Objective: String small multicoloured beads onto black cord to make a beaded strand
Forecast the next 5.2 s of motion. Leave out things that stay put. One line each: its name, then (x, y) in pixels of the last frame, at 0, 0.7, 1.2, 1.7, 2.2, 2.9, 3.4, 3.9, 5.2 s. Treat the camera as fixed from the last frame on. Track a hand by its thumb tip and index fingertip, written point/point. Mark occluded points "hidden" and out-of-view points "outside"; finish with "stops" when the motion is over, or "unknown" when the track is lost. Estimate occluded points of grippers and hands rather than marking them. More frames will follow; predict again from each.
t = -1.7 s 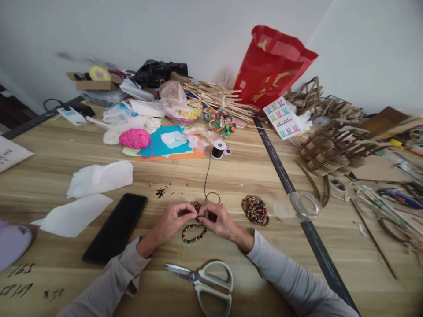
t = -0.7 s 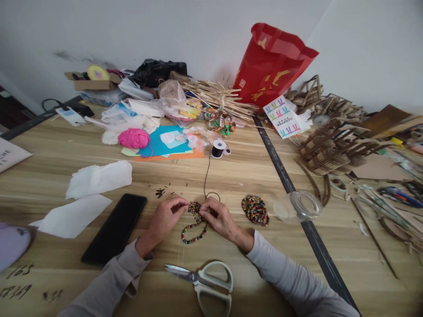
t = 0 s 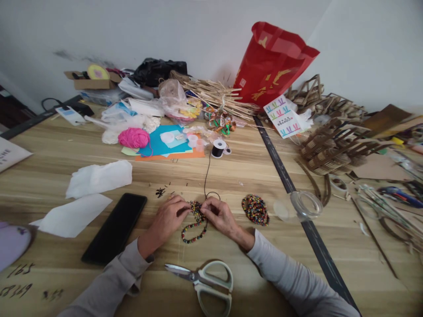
left hand: (189, 209)/(192, 210) (188, 209)/(192, 212) (187, 210)/(191, 213) (190, 213)/(192, 217) (193, 213)/(196, 214) (196, 214)/(201, 215) (196, 214)/(198, 218) (194, 215)/(197, 217) (196, 212)/(195, 212)

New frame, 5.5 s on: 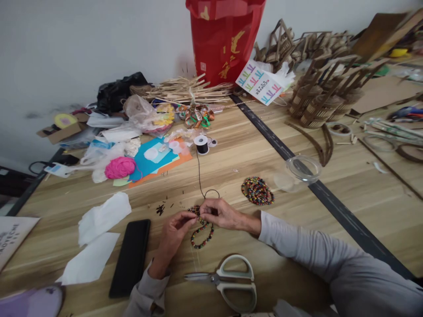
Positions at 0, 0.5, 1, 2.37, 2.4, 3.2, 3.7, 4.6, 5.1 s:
multicoloured beaded strand on black cord: (202, 235) (202, 235) (202, 235) (198, 239) (197, 240) (190, 246) (192, 245) (195, 231) (207, 245)
left hand: (195, 219)/(196, 219) (196, 220)/(197, 219) (196, 221)/(198, 219) (196, 220)/(197, 224) (196, 219)/(197, 224) (195, 226)/(203, 227) (182, 230)/(186, 234) (180, 239)/(184, 246) (201, 241)/(203, 248)
right hand: (201, 217)/(203, 219) (202, 217)/(203, 219) (201, 218)/(203, 220) (194, 224)/(198, 218) (194, 224)/(198, 217) (191, 229)/(195, 228) (212, 231)/(207, 232) (219, 212)/(220, 215) (224, 239)/(224, 244)

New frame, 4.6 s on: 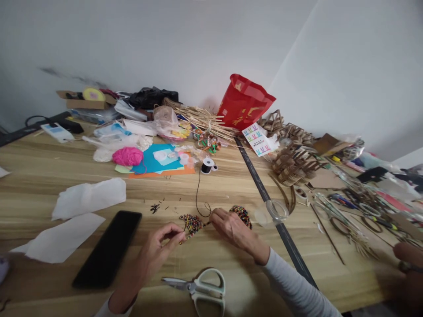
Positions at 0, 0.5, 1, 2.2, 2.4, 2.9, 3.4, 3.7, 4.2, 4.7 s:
multicoloured beaded strand on black cord: (193, 232) (204, 245) (198, 249) (189, 265) (188, 265) (188, 267) (188, 266) (189, 264) (189, 256) (190, 255)
left hand: (184, 233)/(183, 241) (202, 239)/(199, 247) (208, 240)/(202, 248) (204, 256)/(200, 257) (204, 256)/(201, 257) (202, 257)/(201, 259) (202, 256)/(201, 258) (203, 253)/(200, 253) (204, 240)/(198, 243) (204, 238)/(199, 243)
right hand: (214, 223)/(214, 226) (218, 243)/(217, 248) (208, 244)/(207, 249) (213, 214)/(212, 219) (206, 214)/(206, 216) (201, 215)/(202, 218) (199, 218)/(197, 222) (201, 217)/(201, 223) (204, 239)/(200, 240) (204, 240)/(202, 246)

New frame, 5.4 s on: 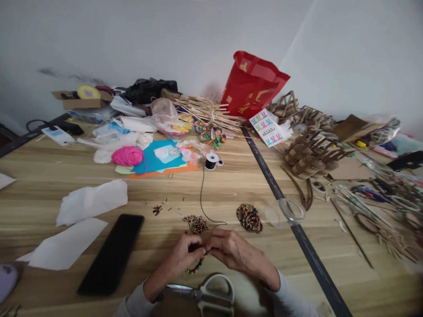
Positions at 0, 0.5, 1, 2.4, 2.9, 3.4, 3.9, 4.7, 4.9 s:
left hand: (205, 251)/(202, 258) (208, 252)/(208, 261) (210, 251)/(208, 261) (207, 249)/(205, 259) (210, 246)/(205, 249) (209, 245)/(204, 249) (212, 247)/(206, 252) (213, 253)/(208, 256) (213, 253)/(207, 256)
right hand: (208, 251)/(203, 254) (211, 248)/(205, 251) (209, 247)/(204, 249) (210, 245)/(207, 250) (213, 247)/(209, 250) (210, 252)/(210, 256) (210, 251)/(210, 255) (211, 248)/(213, 253) (210, 248)/(213, 251)

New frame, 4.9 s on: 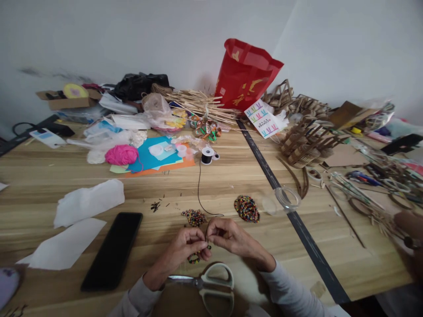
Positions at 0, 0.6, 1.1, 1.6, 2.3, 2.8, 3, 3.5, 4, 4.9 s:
multicoloured beaded strand on black cord: (197, 254) (202, 243) (207, 244) (206, 247) (200, 246) (201, 244) (202, 242) (205, 241) (207, 240) (206, 244)
left hand: (210, 243)/(206, 247) (206, 235)/(201, 238) (206, 237)/(202, 241) (206, 237)/(202, 243) (205, 236)/(202, 241) (205, 235)/(201, 239) (206, 236)/(201, 241) (208, 239)/(203, 243) (206, 237)/(202, 242) (204, 231)/(198, 235)
right hand: (207, 239)/(211, 242) (209, 254)/(207, 249) (206, 248)/(206, 245) (207, 247)/(208, 248) (205, 251)/(206, 243) (204, 247)/(207, 244) (206, 243)/(207, 240) (207, 242)/(208, 241) (206, 249)/(207, 243) (205, 250)/(206, 249)

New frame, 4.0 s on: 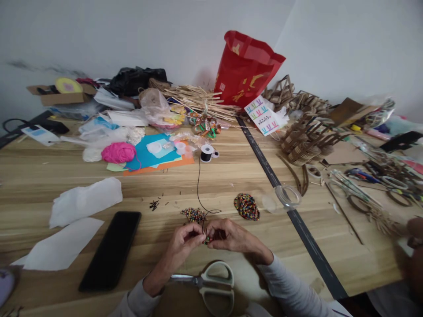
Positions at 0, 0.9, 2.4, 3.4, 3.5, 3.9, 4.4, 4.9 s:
multicoloured beaded strand on black cord: (207, 240) (206, 243) (210, 239) (211, 241) (211, 241) (209, 236) (212, 230) (206, 232)
left hand: (206, 236)/(202, 241) (204, 230)/(198, 235) (207, 237)/(204, 237) (209, 237)/(204, 239) (209, 237)/(204, 239) (207, 232)/(202, 234) (202, 227)/(196, 228) (202, 228)/(195, 230)
right hand: (206, 248)/(207, 242) (205, 250)/(206, 248) (211, 233)/(209, 235) (206, 233)/(208, 238) (205, 233)/(208, 238) (210, 228)/(210, 232) (224, 232)/(220, 233) (217, 238)/(212, 235)

